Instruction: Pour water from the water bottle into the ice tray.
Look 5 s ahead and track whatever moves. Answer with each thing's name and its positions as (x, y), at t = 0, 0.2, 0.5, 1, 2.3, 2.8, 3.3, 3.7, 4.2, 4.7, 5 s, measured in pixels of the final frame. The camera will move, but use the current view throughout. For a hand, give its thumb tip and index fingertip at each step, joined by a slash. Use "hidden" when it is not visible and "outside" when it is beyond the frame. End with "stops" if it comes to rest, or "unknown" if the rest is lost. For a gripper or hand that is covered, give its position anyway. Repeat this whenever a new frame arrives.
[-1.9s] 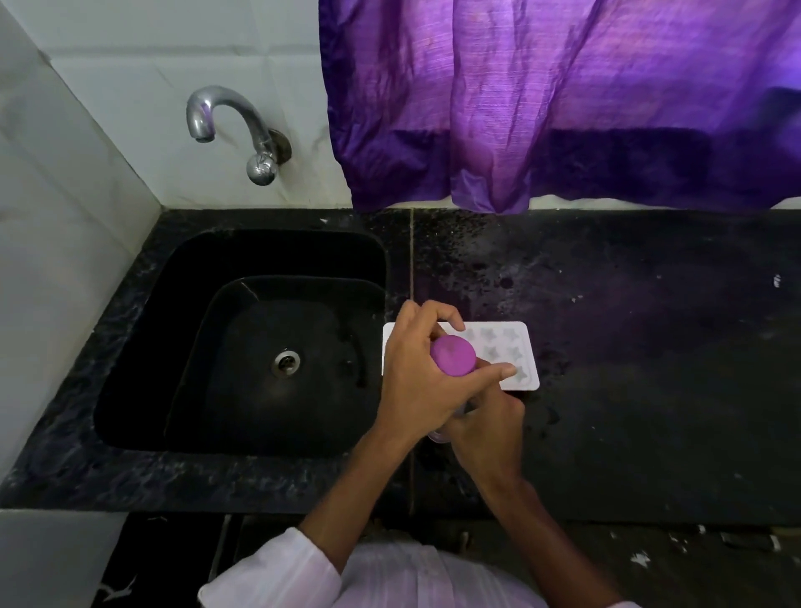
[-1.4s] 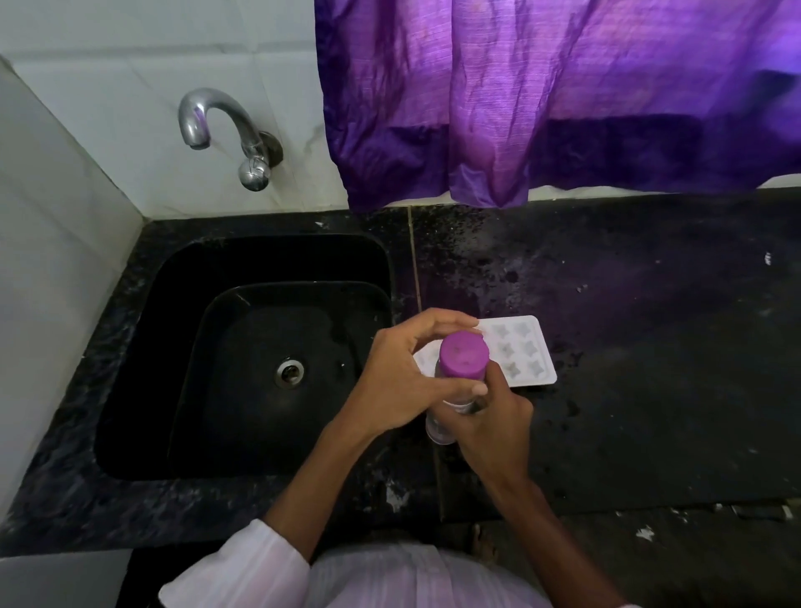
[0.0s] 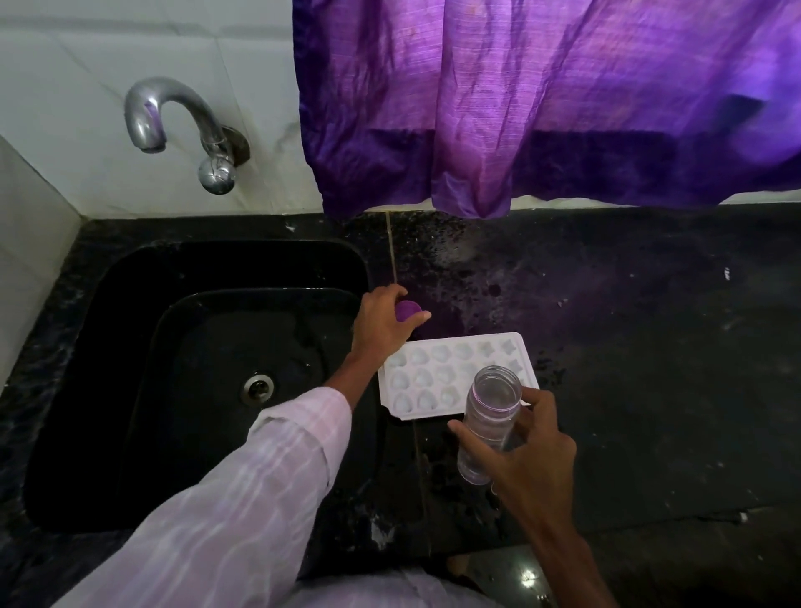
clear plastic water bottle: (487, 424) (485, 417) (483, 418) (489, 431) (490, 448) (485, 445) (486, 455) (494, 461) (516, 458) (541, 452) (556, 451)
left hand: (426, 314)/(404, 299) (376, 338)/(368, 340) (388, 369)/(379, 379) (399, 385)/(396, 393) (398, 397)/(393, 410) (384, 393)/(382, 405) (384, 397)/(379, 386) (392, 403)/(387, 389) stops
right hand: (447, 433)/(503, 392) (448, 428)/(495, 384) (447, 429)/(488, 384) (452, 438)/(482, 392) (449, 449)/(469, 396) (446, 447)/(464, 396) (447, 459)/(462, 406) (455, 464)/(471, 414) (475, 460)/(495, 409) (498, 449)/(515, 397) (513, 447)/(530, 393)

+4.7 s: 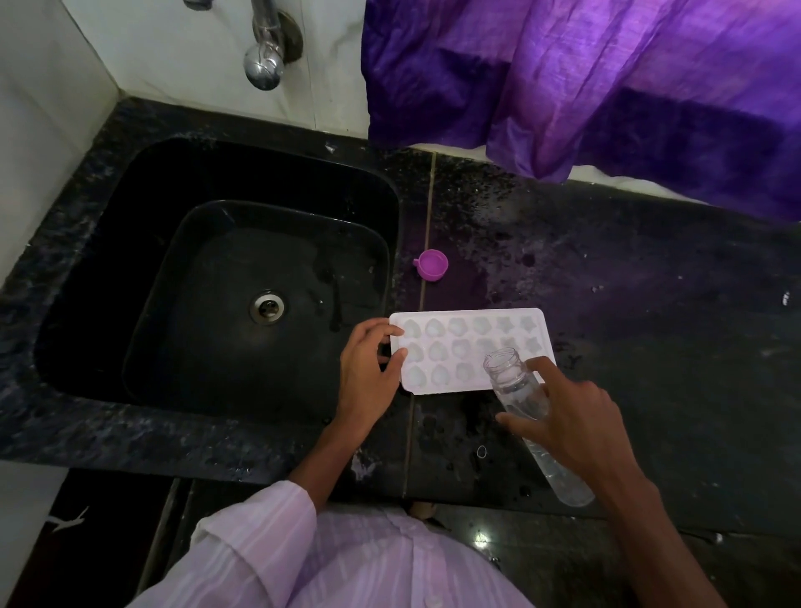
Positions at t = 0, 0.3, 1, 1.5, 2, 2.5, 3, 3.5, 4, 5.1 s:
clear plastic water bottle: (538, 429) (554, 431) (583, 441) (603, 439) (601, 424) (590, 418) (571, 417) (553, 416) (535, 413) (481, 383)
right hand: (495, 416)/(525, 370) (510, 417)/(542, 370) (543, 421)/(567, 374) (560, 419)/(584, 378) (559, 404)/(584, 366) (547, 399)/(568, 356) (527, 400)/(550, 358) (506, 402)/(529, 347) (489, 400)/(507, 344) (435, 374)/(452, 317)

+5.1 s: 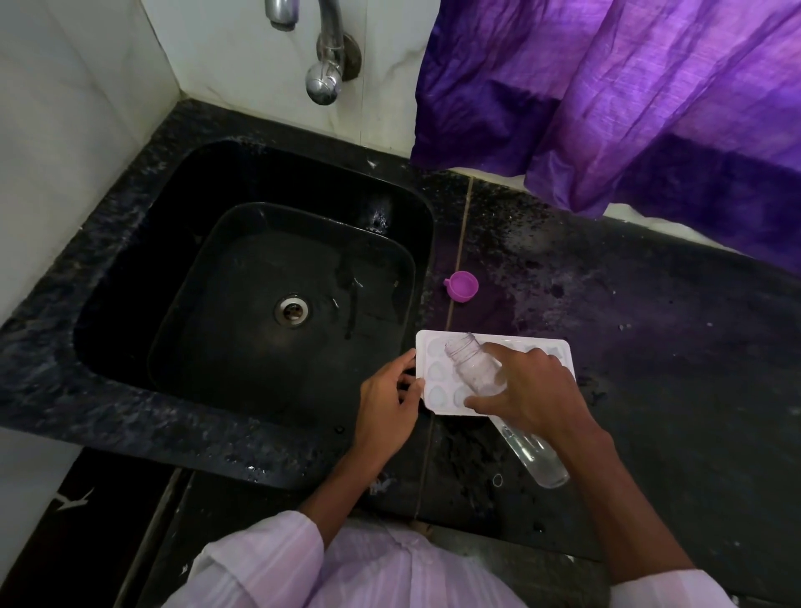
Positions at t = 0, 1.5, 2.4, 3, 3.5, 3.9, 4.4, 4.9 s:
clear plastic water bottle: (506, 410) (582, 434) (616, 441) (623, 459) (574, 464) (574, 449) (643, 436) (660, 446)
left hand: (416, 380)/(415, 347) (419, 378)/(416, 349) (420, 379)/(415, 349) (421, 381)/(416, 351) (420, 383)/(417, 352) (417, 384)/(413, 350) (444, 296)/(445, 273) (471, 301)/(474, 272)
right hand: (460, 396)/(480, 340) (531, 410)/(559, 360) (567, 413)/(597, 390) (569, 429)/(596, 392) (525, 440)/(549, 385) (529, 424)/(556, 373) (609, 427)/(656, 403) (622, 447)/(671, 420)

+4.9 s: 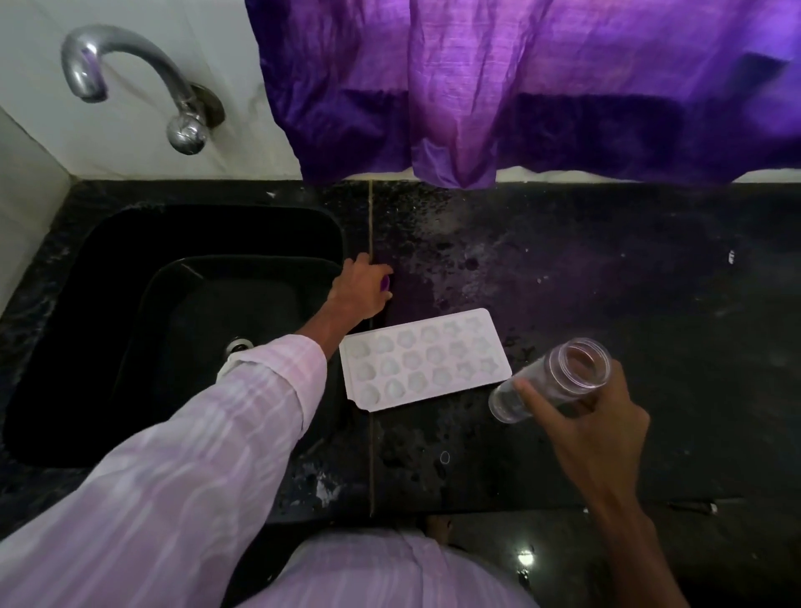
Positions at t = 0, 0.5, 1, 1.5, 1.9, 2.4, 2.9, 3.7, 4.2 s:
clear plastic water bottle: (549, 381) (469, 395) (442, 418) (459, 433) (459, 432) (462, 424) stops
pink bottle cap: (384, 282) (407, 285) (455, 389) (466, 388) (466, 391) (470, 389) (474, 391) stops
left hand: (389, 295)/(387, 268) (426, 302)/(401, 264) (477, 413)/(447, 371) (485, 410)/(454, 371) (464, 408)/(454, 359) (469, 407)/(458, 358) (473, 402)/(453, 355) (476, 406)/(450, 360) (468, 406)/(453, 357)
right hand: (515, 392)/(557, 355) (439, 415)/(470, 362) (423, 422)/(440, 363) (472, 426)/(475, 342) (473, 412)/(461, 352) (447, 417)/(465, 368) (459, 408)/(454, 353) (464, 417)/(453, 355) (445, 426)/(452, 337)

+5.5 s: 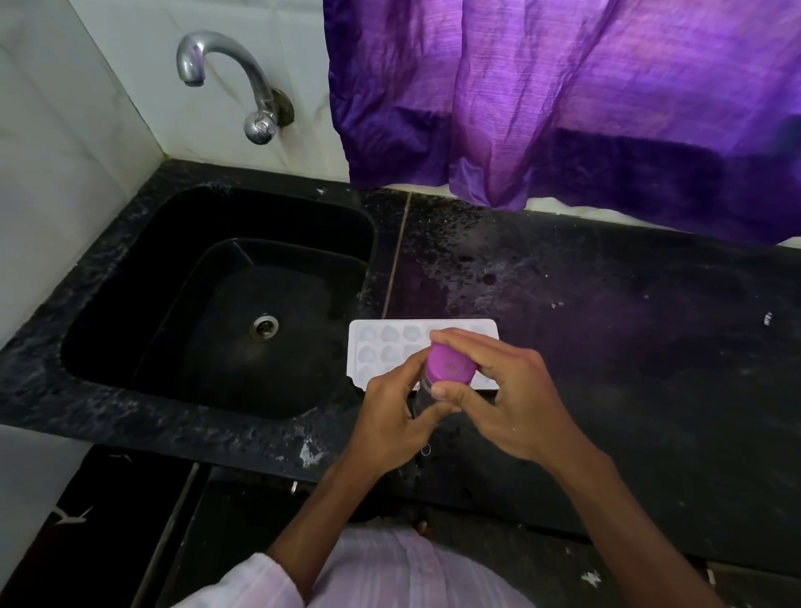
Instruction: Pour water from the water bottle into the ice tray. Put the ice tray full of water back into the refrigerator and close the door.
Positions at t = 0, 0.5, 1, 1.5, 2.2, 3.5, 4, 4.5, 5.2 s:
clear plastic water bottle: (433, 399) (447, 379) (418, 223) (398, 235) (397, 234) (397, 234) (397, 234) hidden hidden
pink bottle cap: (451, 362) (448, 328) (428, 162) (401, 187) (400, 189) (400, 189) (400, 189) hidden hidden
white ice tray: (424, 355) (424, 355) (424, 355) (424, 355) (424, 355) (446, 388) (498, 476) outside outside
left hand: (457, 393)/(443, 353) (457, 381)/(443, 327) (417, 234)/(405, 199) (391, 243)/(387, 217) (337, 333)/(342, 329) (369, 374)/(369, 361) (431, 411)/(437, 395) (525, 566)/(542, 546) outside
right hand: (433, 383)/(435, 330) (425, 417)/(445, 357) (398, 248)/(414, 218) (384, 256)/(399, 236) (498, 344)/(506, 338) (537, 392)/(538, 381) (605, 559)/(611, 542) outside outside

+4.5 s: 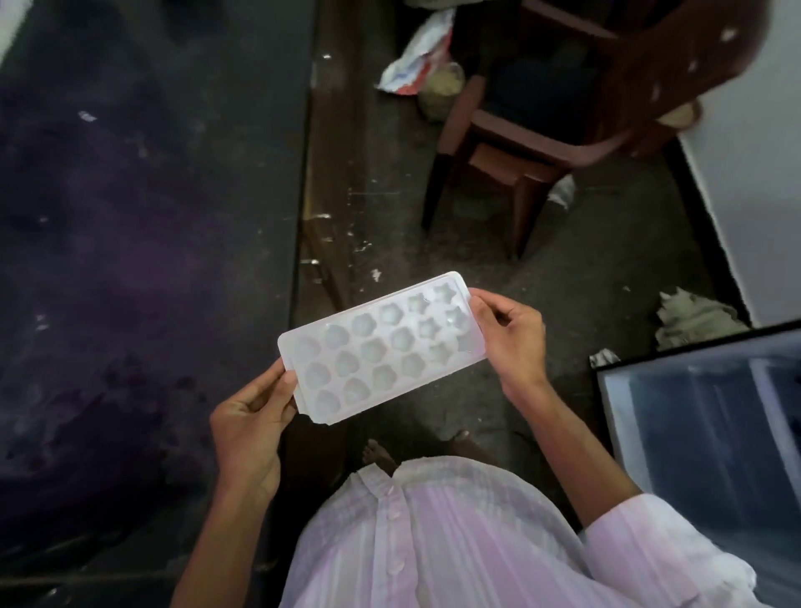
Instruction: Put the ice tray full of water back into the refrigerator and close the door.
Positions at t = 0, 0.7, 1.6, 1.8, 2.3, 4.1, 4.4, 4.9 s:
white ice tray: (382, 347) (657, 355) outside outside outside outside outside outside
left hand: (295, 376)/(284, 358) (562, 319)/(556, 301) outside outside outside outside outside outside
right hand: (475, 299)/(468, 290) (760, 383)/(754, 368) outside outside outside outside outside outside

